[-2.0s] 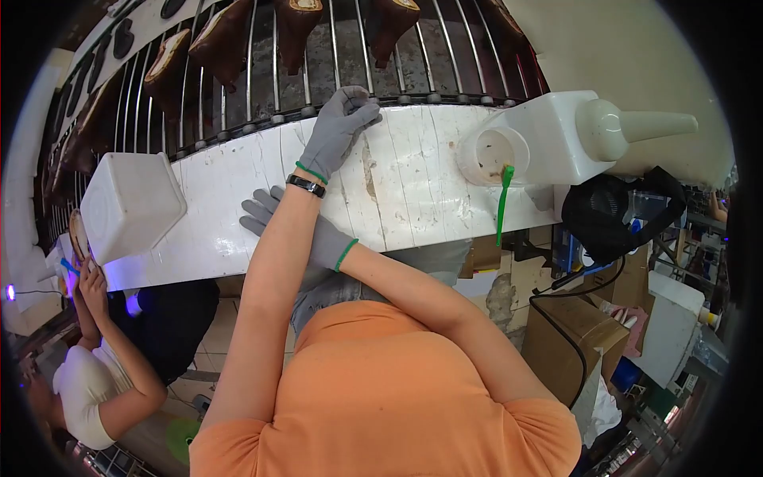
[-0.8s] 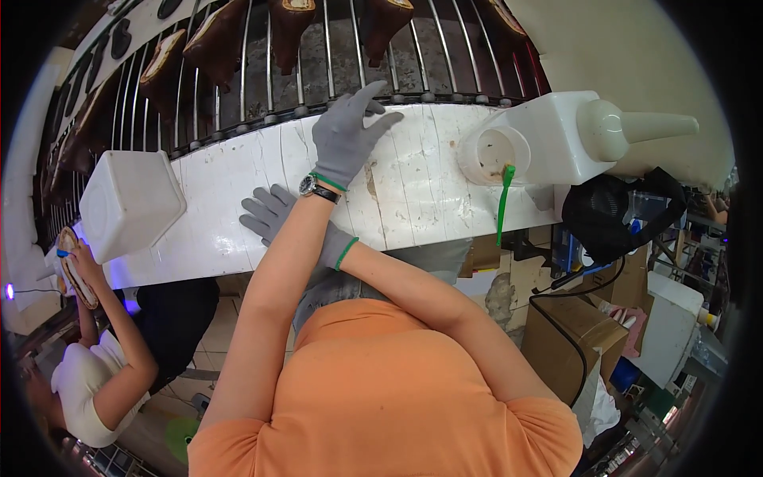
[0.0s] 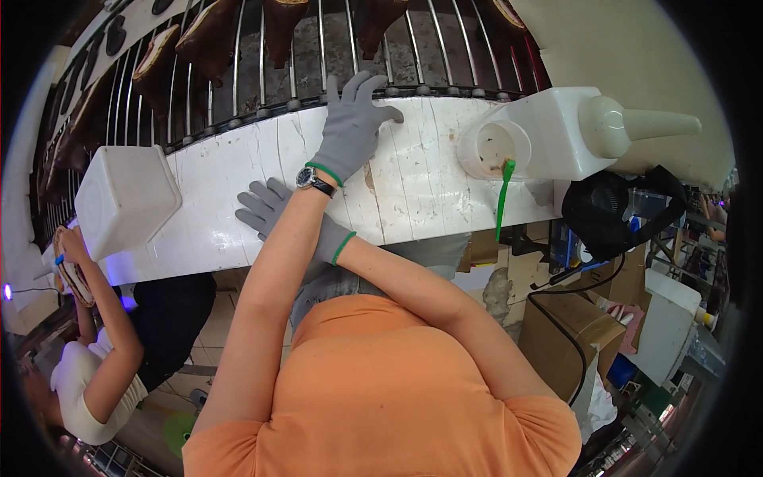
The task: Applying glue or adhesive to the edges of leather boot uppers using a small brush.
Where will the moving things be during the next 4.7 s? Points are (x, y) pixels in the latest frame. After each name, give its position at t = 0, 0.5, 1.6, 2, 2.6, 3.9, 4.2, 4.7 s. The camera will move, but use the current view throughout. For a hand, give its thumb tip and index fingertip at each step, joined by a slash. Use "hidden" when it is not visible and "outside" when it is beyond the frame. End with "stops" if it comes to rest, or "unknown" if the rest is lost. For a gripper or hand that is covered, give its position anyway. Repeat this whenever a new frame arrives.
left hand: (367, 118)/(395, 119) (377, 115)/(374, 104) (391, 121)/(385, 117) (388, 106)/(383, 101) (388, 119)/(382, 112) (423, 122)/(415, 119) (425, 112)/(415, 110) (416, 98)/(408, 94)

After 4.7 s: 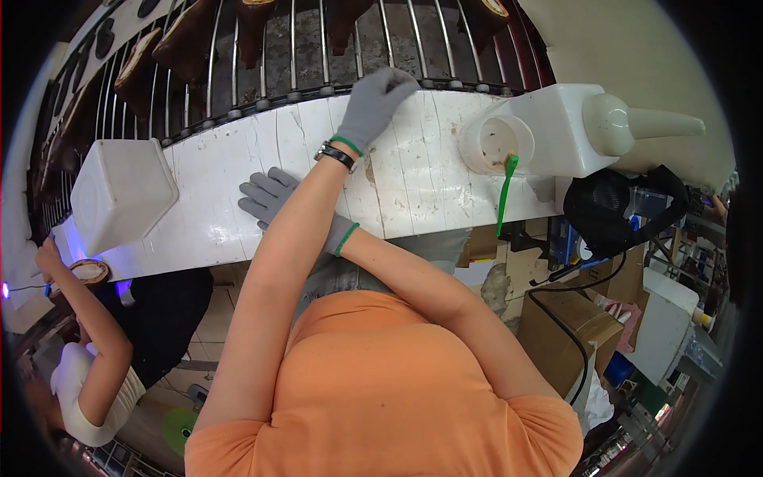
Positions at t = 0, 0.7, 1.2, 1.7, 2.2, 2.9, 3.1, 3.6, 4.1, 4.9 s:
left hand: (416, 90)/(408, 86) (428, 106)/(418, 99) (394, 67)/(398, 70) (423, 117)/(421, 112) (431, 102)/(418, 97) (423, 113)/(421, 109) (421, 119)/(418, 116) (422, 101)/(420, 96) (419, 112)/(419, 106) (429, 96)/(427, 90)
right hand: (263, 225)/(244, 199) (267, 222)/(249, 199) (265, 224)/(245, 198) (265, 222)/(245, 200) (266, 220)/(248, 200) (262, 218)/(250, 198) (266, 215)/(262, 210) (266, 215)/(264, 211) (265, 212)/(265, 211) (268, 210)/(270, 211)

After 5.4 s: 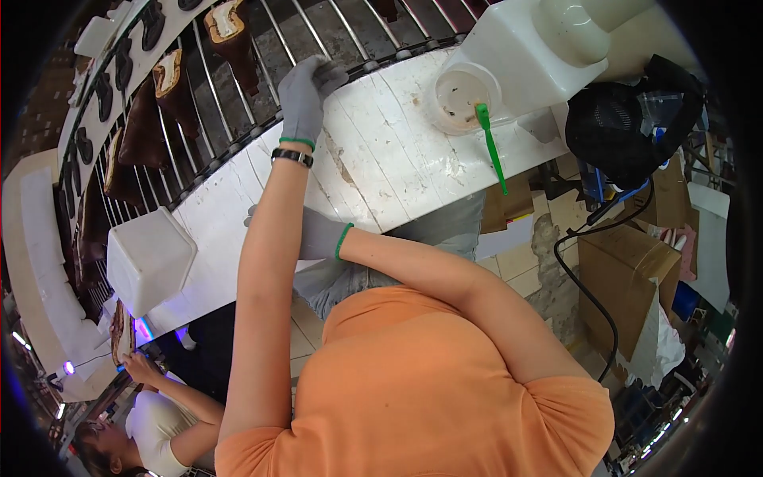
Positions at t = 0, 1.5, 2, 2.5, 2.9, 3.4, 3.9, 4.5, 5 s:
left hand: (312, 58)/(327, 64) (367, 106)/(383, 112) (376, 115)/(382, 109) (290, 181)/(313, 155) (321, 192)/(325, 162) (340, 189)/(345, 169) (306, 189)/(338, 173) (335, 190)/(348, 171) (322, 186)/(335, 180)
right hand: (269, 247)/(250, 226) (282, 250)/(255, 232) (282, 250)/(256, 233) (347, 214)/(339, 200) (341, 179)/(335, 155) (363, 162)/(358, 159) (378, 146)/(380, 141) (364, 163)/(363, 160) (354, 187)/(337, 157)

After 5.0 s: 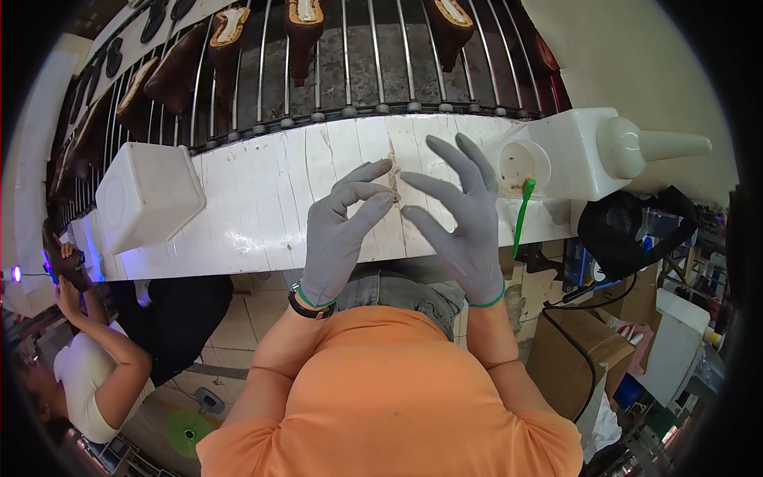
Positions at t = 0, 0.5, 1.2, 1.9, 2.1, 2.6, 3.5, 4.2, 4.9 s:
left hand: (383, 198)/(394, 196) (394, 202)/(394, 196) (388, 198)/(403, 199) (391, 202)/(396, 213) (399, 208)/(401, 215) (394, 208)/(421, 216) (398, 217)/(393, 218) (398, 197)/(395, 196) (283, 153)/(274, 134)
right hand: (412, 210)/(412, 177) (413, 204)/(415, 198) (410, 218)/(410, 213) (417, 217)/(418, 198) (415, 217)/(415, 206) (430, 201)/(431, 198) (416, 211)/(418, 206) (422, 207)/(404, 183) (438, 172)/(439, 165)

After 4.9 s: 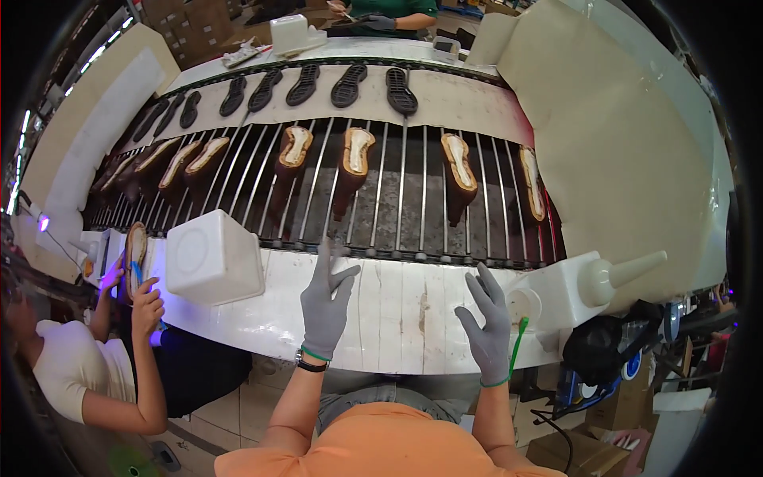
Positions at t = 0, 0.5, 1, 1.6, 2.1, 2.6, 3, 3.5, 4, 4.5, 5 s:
brown leather boot upper: (458, 175) (458, 175) (458, 175) (465, 173) (393, 286) (339, 318) (340, 329) (364, 337) (399, 346) stops
green glue brush: (517, 341) (517, 341) (517, 341) (517, 341) (517, 341) (518, 331) (522, 322) (520, 316) (472, 336) (435, 349) (447, 285)
left hand: (354, 275)/(350, 258) (356, 280)/(351, 276) (371, 286)/(364, 254) (355, 290)/(343, 261) (365, 296)/(348, 252) (359, 332)/(350, 303) (353, 353)/(352, 340) unknown
right hand: (460, 308)/(462, 303) (456, 317)/(459, 296) (453, 205)/(490, 186) (459, 189)/(478, 178) (468, 306)/(504, 262) (508, 345)/(517, 339) (523, 337)/(530, 331) (522, 334)/(520, 336) (477, 352)/(470, 342) (450, 366)/(449, 352) (461, 302)/(462, 296)

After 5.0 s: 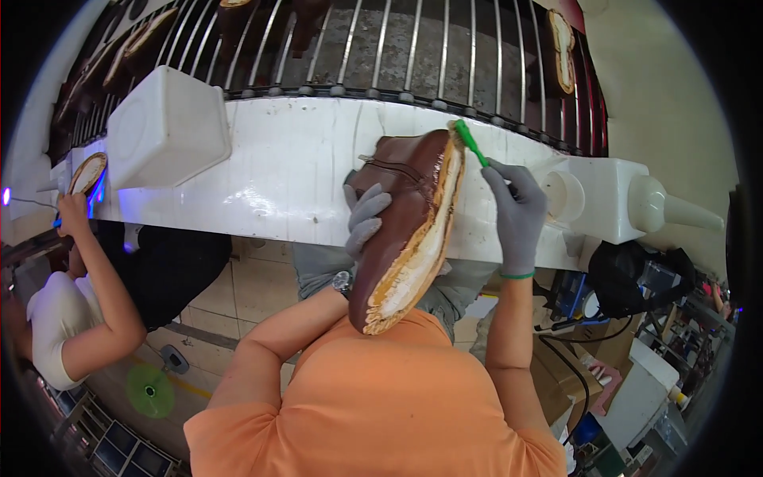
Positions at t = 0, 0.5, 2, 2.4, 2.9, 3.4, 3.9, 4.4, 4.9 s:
brown leather boot upper: (405, 227) (403, 226) (405, 219) (419, 216) (424, 239) (441, 169) (455, 147) (452, 145) (466, 162)
green glue brush: (473, 147) (473, 143) (443, 265) (433, 258) (469, 266) (490, 151) (537, 89) (510, 118) (526, 154)
left hand: (449, 265)/(378, 221) (447, 259)/(375, 214) (436, 260)/(382, 204) (458, 234)/(414, 170) (436, 278)/(460, 206) (398, 232)/(456, 177) (413, 189)/(472, 142) (413, 186)/(475, 131) (436, 224)/(488, 153)
right hand: (488, 174)/(489, 165) (490, 167)/(491, 163) (460, 283)/(464, 268) (461, 284)/(459, 269) (497, 293)/(496, 268) (525, 179)/(539, 158) (563, 129)/(567, 119) (556, 131)/(561, 115) (556, 179)/(558, 162)

